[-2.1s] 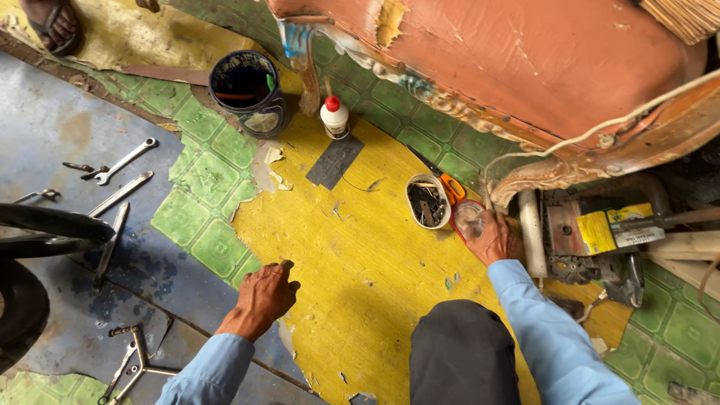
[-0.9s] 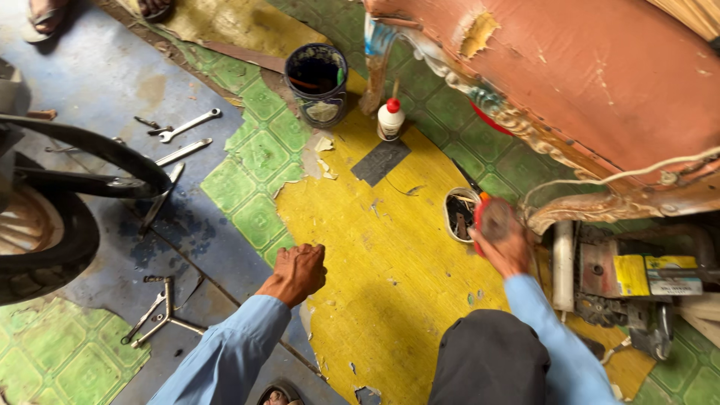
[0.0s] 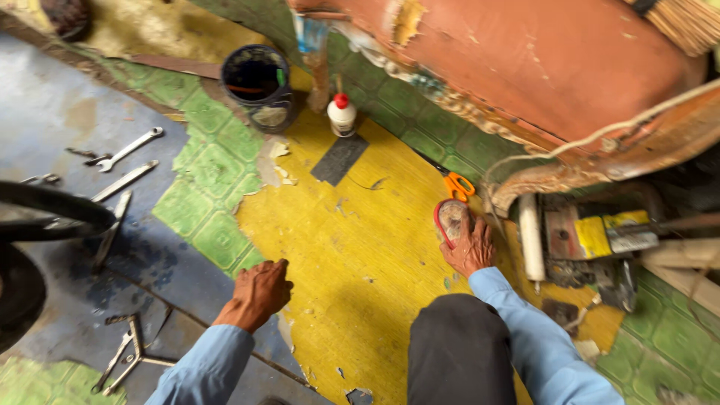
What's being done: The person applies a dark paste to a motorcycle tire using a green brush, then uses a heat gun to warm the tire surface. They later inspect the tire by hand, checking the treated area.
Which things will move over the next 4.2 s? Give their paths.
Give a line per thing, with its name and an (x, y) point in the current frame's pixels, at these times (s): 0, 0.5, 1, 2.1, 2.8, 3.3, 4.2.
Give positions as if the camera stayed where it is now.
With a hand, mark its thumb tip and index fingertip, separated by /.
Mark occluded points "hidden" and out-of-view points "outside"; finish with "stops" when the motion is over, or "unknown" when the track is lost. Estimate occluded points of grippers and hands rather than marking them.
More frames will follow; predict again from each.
red-rimmed oval lid: (452, 220) (497, 244) (501, 247) stops
white oval container of small parts: (450, 226) (493, 248) (497, 252) stops
orange-handled scissors: (451, 180) (451, 180) (446, 181) (469, 269) (538, 255) hidden hidden
left hand: (290, 286)/(282, 272) (290, 287)/(285, 266) (283, 292)/(276, 277) (284, 289)/(280, 265) (284, 288)/(278, 268) (287, 275)/(284, 271) (196, 217)/(194, 223)
right hand: (441, 245)/(466, 206) (475, 260)/(510, 231) (448, 199)/(455, 187) (472, 289)/(484, 294) (530, 265)/(542, 268) (500, 234)/(512, 237) (217, 203)/(219, 178)

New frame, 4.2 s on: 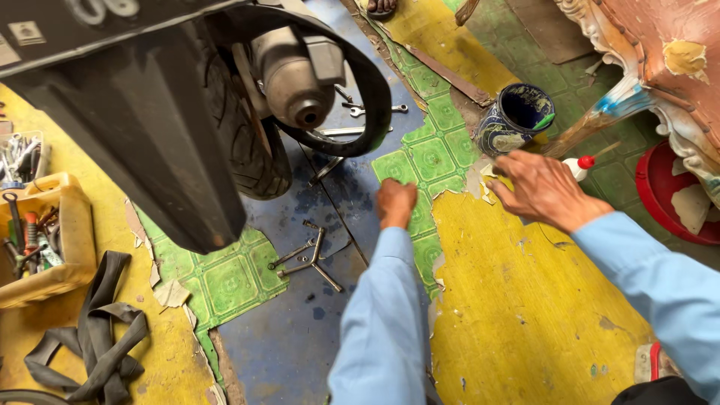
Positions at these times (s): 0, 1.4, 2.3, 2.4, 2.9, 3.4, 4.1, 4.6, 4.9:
black rubber inner tube: (371, 84) (371, 84) (364, 79) (363, 76) (333, 82) (324, 85) (322, 86) (329, 86) (334, 83)
left hand: (415, 185)/(403, 188) (516, 209)/(521, 190) (380, 140)/(358, 136) (374, 138)/(365, 137) (340, 141)/(349, 149) (329, 132)/(342, 134) (325, 136)/(347, 146) (332, 137)/(351, 137) (364, 141)/(359, 137)
right hand: (492, 185)/(502, 169) (416, 154)/(411, 135) (395, 156)/(387, 151) (386, 149)/(381, 144) (373, 111)/(340, 116) (363, 130)/(354, 139) (365, 141)/(360, 137) (360, 127)/(351, 130) (365, 126)/(360, 139)

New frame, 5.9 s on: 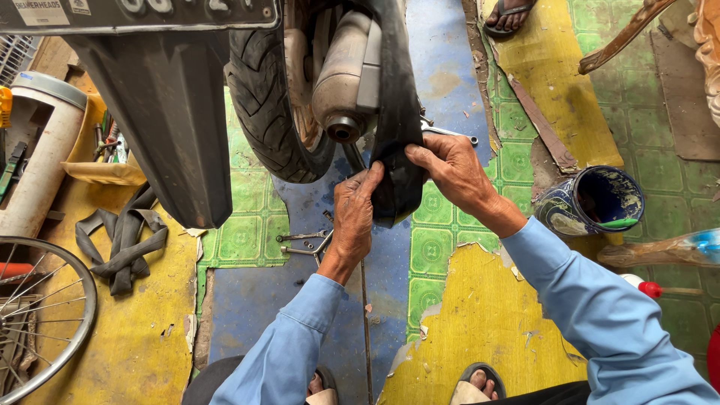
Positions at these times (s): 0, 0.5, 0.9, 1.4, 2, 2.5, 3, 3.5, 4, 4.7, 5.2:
black rubber inner tube: (399, 113) (401, 115) (405, 117) (405, 119) (413, 114) (417, 112) (416, 108) (382, 110) (425, 97) (385, 107) (389, 101)
left hand: (376, 165)/(395, 172) (374, 166)/(394, 174) (382, 169)/(397, 178) (399, 184)/(400, 181) (401, 181)/(404, 183) (408, 192)/(408, 189) (401, 194)/(408, 176) (333, 144)/(351, 161) (286, 137)/(259, 136) (296, 133)/(239, 121) (311, 129)/(229, 104)
right hand: (410, 149)/(401, 155) (411, 152)/(399, 160) (411, 155)/(399, 162) (408, 159)/(400, 170) (403, 167)/(400, 160) (415, 160)/(411, 148) (413, 145)/(410, 120) (399, 132)/(389, 107) (430, 110)/(424, 95) (399, 130)/(393, 121) (424, 114)/(415, 114)

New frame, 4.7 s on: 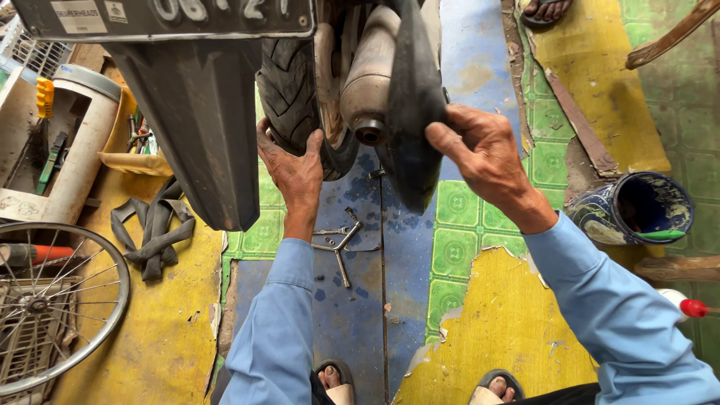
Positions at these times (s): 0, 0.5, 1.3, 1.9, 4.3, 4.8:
black rubber inner tube: (415, 107) (417, 96) (410, 70) stops
left hand: (322, 132)/(266, 118) (337, 127)/(257, 101) (334, 152)/(276, 132) (337, 142)/(264, 126) (387, 68)/(375, 60) (393, 81)/(386, 71)
right hand: (430, 134)/(423, 124) (457, 117)/(447, 116) (437, 107)/(437, 81) (458, 92)/(453, 81) (549, 116)/(560, 93) (452, 86)/(445, 69)

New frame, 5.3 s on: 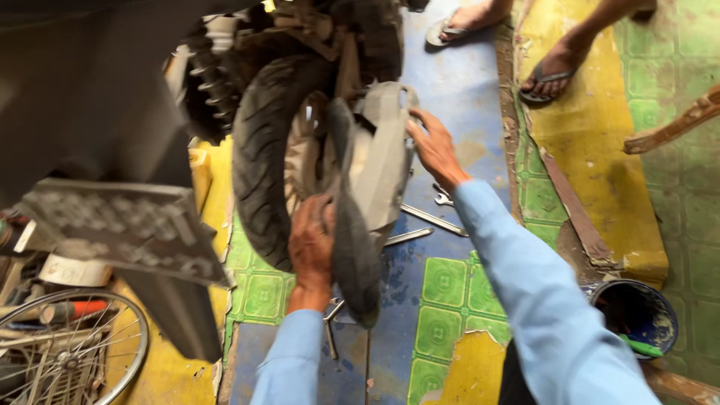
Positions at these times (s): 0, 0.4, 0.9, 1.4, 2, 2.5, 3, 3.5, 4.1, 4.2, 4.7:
black rubber inner tube: (353, 231) (353, 231) (353, 231) (353, 231) (353, 231) (353, 231) (352, 247) (336, 247) (402, 215) (407, 218) (420, 224)
left hand: (331, 207)/(329, 196) (327, 207)/(328, 198) (324, 203)/(326, 196) (323, 201)/(322, 195) (321, 197)/(322, 194) (321, 196)/(322, 194) (320, 196)/(322, 191) (326, 210)/(315, 196) (317, 195)/(317, 191) (317, 193)/(316, 190) (394, 317)/(394, 300)
right hand: (407, 120)/(410, 105) (378, 95)/(383, 89) (383, 104)/(398, 92) (358, 163)/(362, 149) (366, 160)/(364, 151) (368, 156)/(364, 148) (364, 296)/(364, 281) (363, 307)/(364, 299) (409, 246)/(394, 249) (409, 247)/(395, 254) (419, 254)/(405, 259)

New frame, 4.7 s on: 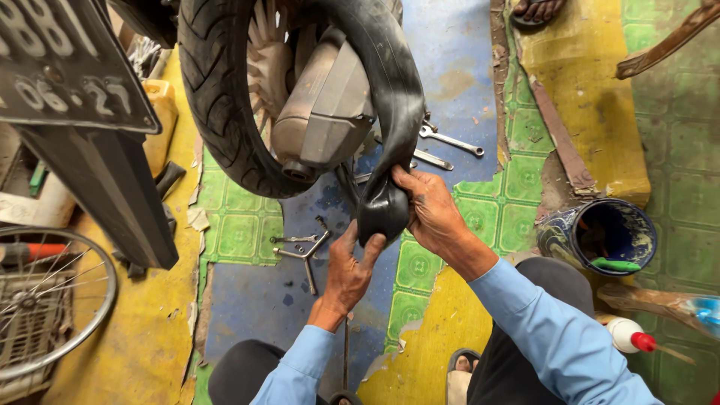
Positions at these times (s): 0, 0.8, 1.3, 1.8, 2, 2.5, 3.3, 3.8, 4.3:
black rubber inner tube: (398, 118) (409, 134) (405, 146) (400, 150) (405, 148) (405, 143) (406, 123) (414, 115) (420, 129)
left hand: (371, 232)/(372, 218) (359, 222)/(370, 229) (357, 222)/(356, 252) (356, 223)/(366, 247) (356, 224)/(368, 244) (357, 222)/(365, 246) (367, 226)/(371, 229) (374, 225)/(377, 225) (392, 238)/(375, 238)
right hand: (399, 167)/(383, 175) (393, 213)/(388, 225) (384, 231)/(378, 231) (382, 228)/(375, 228) (377, 240)/(378, 232) (388, 228)/(381, 225) (387, 224)/(383, 215) (404, 198)/(403, 186) (415, 189)/(415, 184)

